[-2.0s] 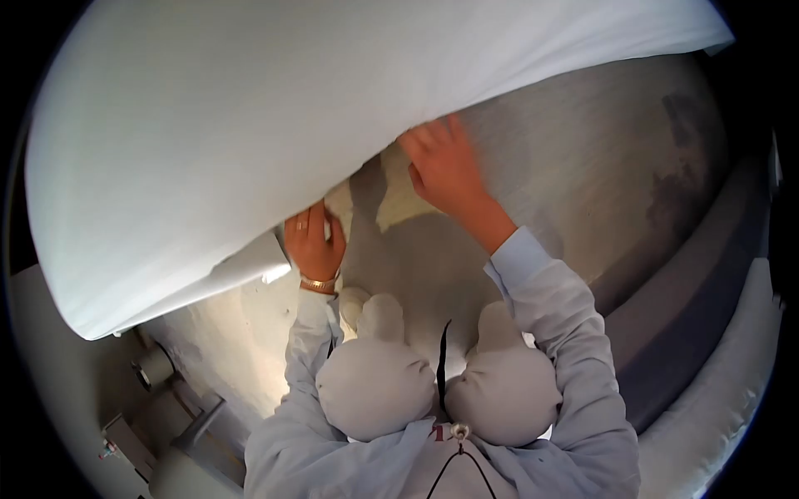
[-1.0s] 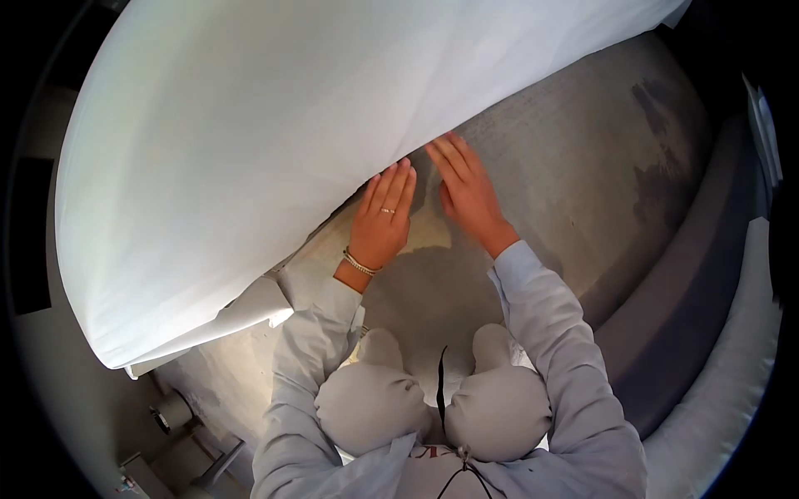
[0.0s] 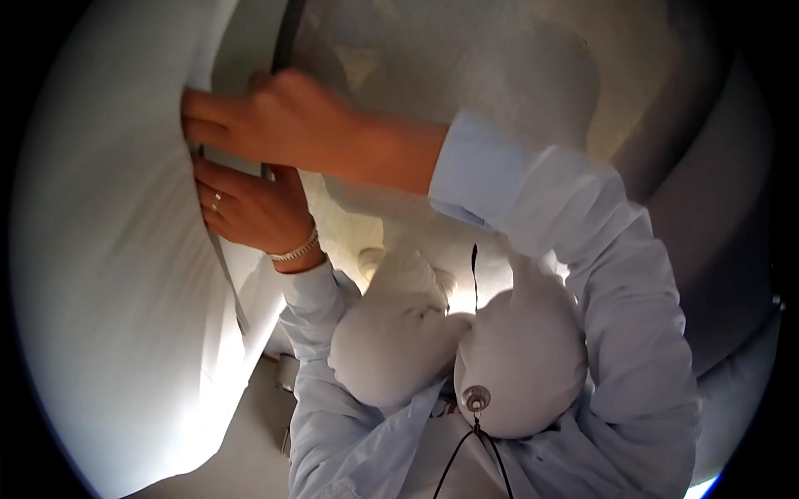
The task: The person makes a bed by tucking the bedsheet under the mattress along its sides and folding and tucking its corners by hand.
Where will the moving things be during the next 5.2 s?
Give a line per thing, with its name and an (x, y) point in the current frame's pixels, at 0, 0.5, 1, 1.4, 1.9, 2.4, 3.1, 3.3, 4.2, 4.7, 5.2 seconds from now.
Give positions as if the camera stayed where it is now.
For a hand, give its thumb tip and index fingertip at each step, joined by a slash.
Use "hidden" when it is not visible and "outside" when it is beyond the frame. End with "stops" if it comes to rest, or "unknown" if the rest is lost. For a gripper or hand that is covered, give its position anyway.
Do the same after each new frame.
white bedsheet: (112, 249) (173, 348) (162, 340) (149, 318) (131, 294) (109, 287) (115, 280) (115, 267) (98, 240) (131, 284) (173, 279)
left hand: (263, 131)/(189, 149) (253, 149)/(197, 140) (240, 167)/(187, 143) (241, 152)/(187, 135) (259, 169)/(224, 139) (256, 170)/(206, 140) (243, 179)/(200, 151) (246, 174)/(194, 152) (240, 155)/(200, 136) (235, 199)/(192, 193) (265, 249)/(245, 240)
right hand: (240, 114)/(201, 109) (335, 133)/(251, 107) (280, 134)/(194, 122) (258, 113)/(186, 101) (250, 121)/(196, 106) (291, 132)/(209, 120) (276, 123)/(193, 128) (276, 125)/(197, 127) (236, 127)/(214, 120) (270, 180)/(221, 161) (318, 222)/(283, 228)

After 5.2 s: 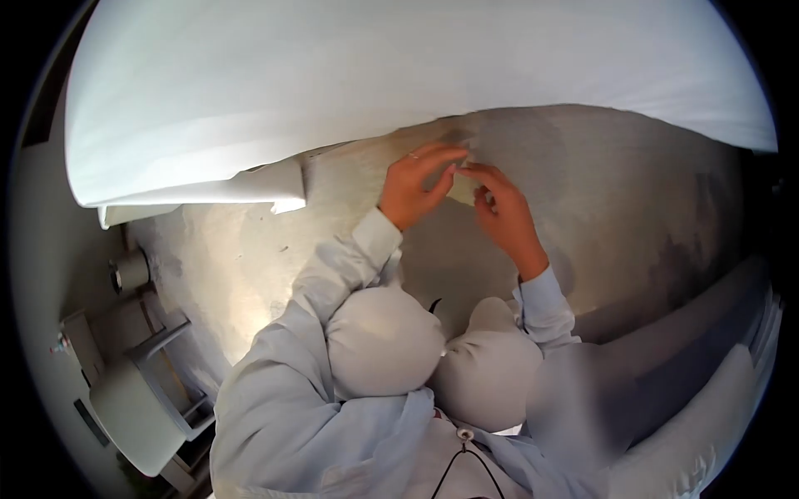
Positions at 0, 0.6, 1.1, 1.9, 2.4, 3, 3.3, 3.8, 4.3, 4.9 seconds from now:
white bedsheet: (350, 69) (341, 83) (316, 79) (343, 55) (364, 46) (306, 63) (335, 25) hidden hidden hidden
left hand: (444, 162)/(459, 145) (224, 164)/(234, 151) (244, 151)/(250, 149) (224, 144)/(233, 143) (229, 165)/(241, 167) (202, 175)/(207, 174) (188, 194)/(196, 190) (256, 252)/(254, 240) (488, 258)/(555, 270) (751, 312)/(756, 315)
right hand: (483, 193)/(466, 170) (421, 204)/(399, 194) (404, 213)/(382, 202) (417, 221)/(400, 222) (405, 206)/(384, 209) (362, 244)/(341, 249) (415, 193)/(379, 187) unknown

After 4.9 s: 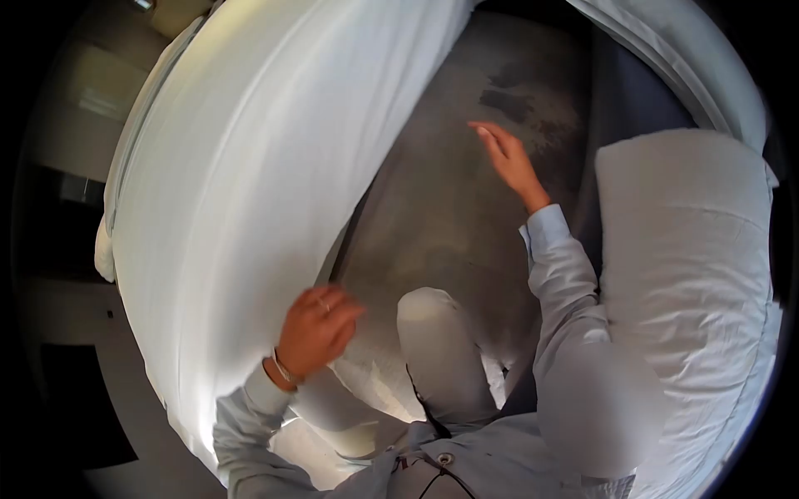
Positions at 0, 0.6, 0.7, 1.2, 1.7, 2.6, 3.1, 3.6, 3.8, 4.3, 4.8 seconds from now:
white bedsheet: (256, 187) (256, 187) (256, 187) (256, 187) (296, 144) (252, 187) (253, 185) (251, 183) (241, 195) (255, 193) (257, 190)
left hand: (350, 316)/(361, 306) (399, 237)/(405, 235) (398, 248)/(404, 245) (402, 165)/(409, 164) (408, 183)/(413, 178) (366, 226)/(361, 206) (371, 217)/(353, 200) (363, 227)/(366, 206) (355, 246)/(353, 224) (352, 236)/(342, 217) (367, 228)/(348, 217)
right hand: (480, 133)/(472, 125) (506, 159)/(497, 156) (499, 179)/(492, 175) (459, 152)/(455, 150) (393, 116)/(389, 127) (375, 200)/(363, 190) (369, 201)/(358, 189) (376, 193)/(364, 181) (375, 193)/(361, 184) (379, 194)/(366, 176) (361, 220)/(352, 216)

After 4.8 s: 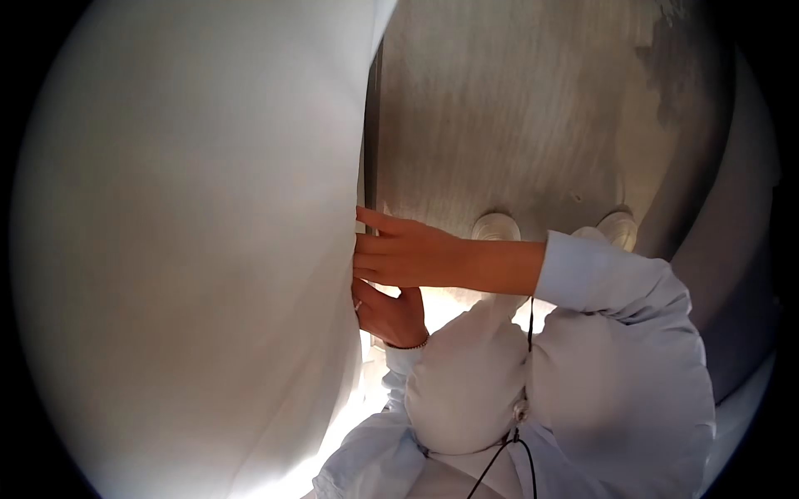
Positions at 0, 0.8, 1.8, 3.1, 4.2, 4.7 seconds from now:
white bedsheet: (194, 237) (189, 300) (171, 274) (181, 270) (181, 265) (163, 246)
left hand: (391, 264)/(349, 265) (415, 276)/(383, 268) (430, 257)/(391, 256) (406, 260)/(362, 260) (396, 186)/(341, 189) (400, 175)/(346, 176)
right hand: (374, 260)/(355, 261) (402, 226)/(373, 218) (413, 254)/(394, 254) (409, 207)/(370, 203) (422, 179)/(365, 177) (390, 170)/(346, 151)

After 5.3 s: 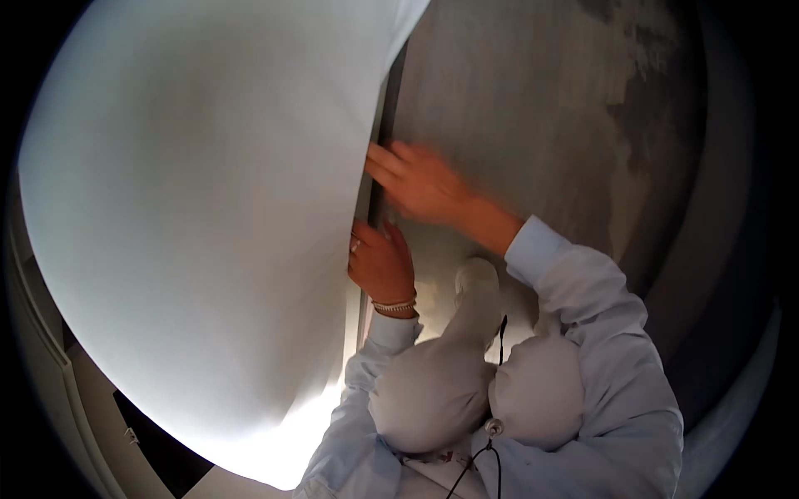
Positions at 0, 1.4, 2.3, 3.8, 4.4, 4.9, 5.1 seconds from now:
white bedsheet: (200, 218) (200, 173) (175, 155) (146, 169) (144, 243) (172, 225) (252, 72)
left hand: (385, 224)/(344, 216) (382, 214)/(342, 190) (387, 192)/(358, 151) (387, 201)/(381, 180) (409, 203)/(407, 172) (419, 203)/(429, 187) (385, 212)/(396, 185)
right hand: (399, 185)/(362, 159) (427, 178)/(373, 140) (365, 126)/(336, 100) (386, 61)/(352, 21) (348, 92)/(319, 50) (377, 76)/(344, 30) (396, 85)/(350, 77)

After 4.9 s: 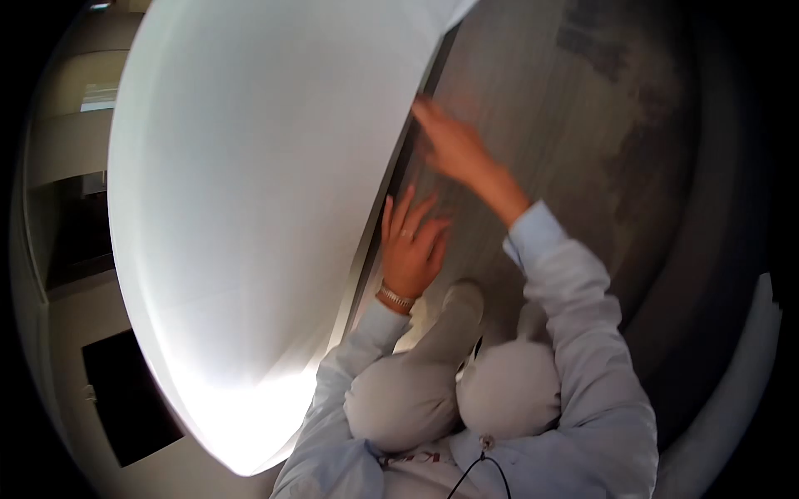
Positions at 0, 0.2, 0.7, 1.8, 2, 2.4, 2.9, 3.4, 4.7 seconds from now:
white bedsheet: (250, 206) (298, 84) (298, 84) (298, 84) (298, 84) outside outside outside outside
left hand: (434, 234)/(442, 224) (412, 235)/(423, 219) (343, 188)/(360, 159) outside (573, 1)/outside (592, 15)/(610, 9) (586, 36)/(605, 30) (559, 41)/(547, 18) (531, 45)/(513, 27)
right hand: (423, 141)/(408, 105) (437, 159)/(412, 147) (112, 35)/(102, 28) outside outside outside outside outside (532, 18)/(523, 11)

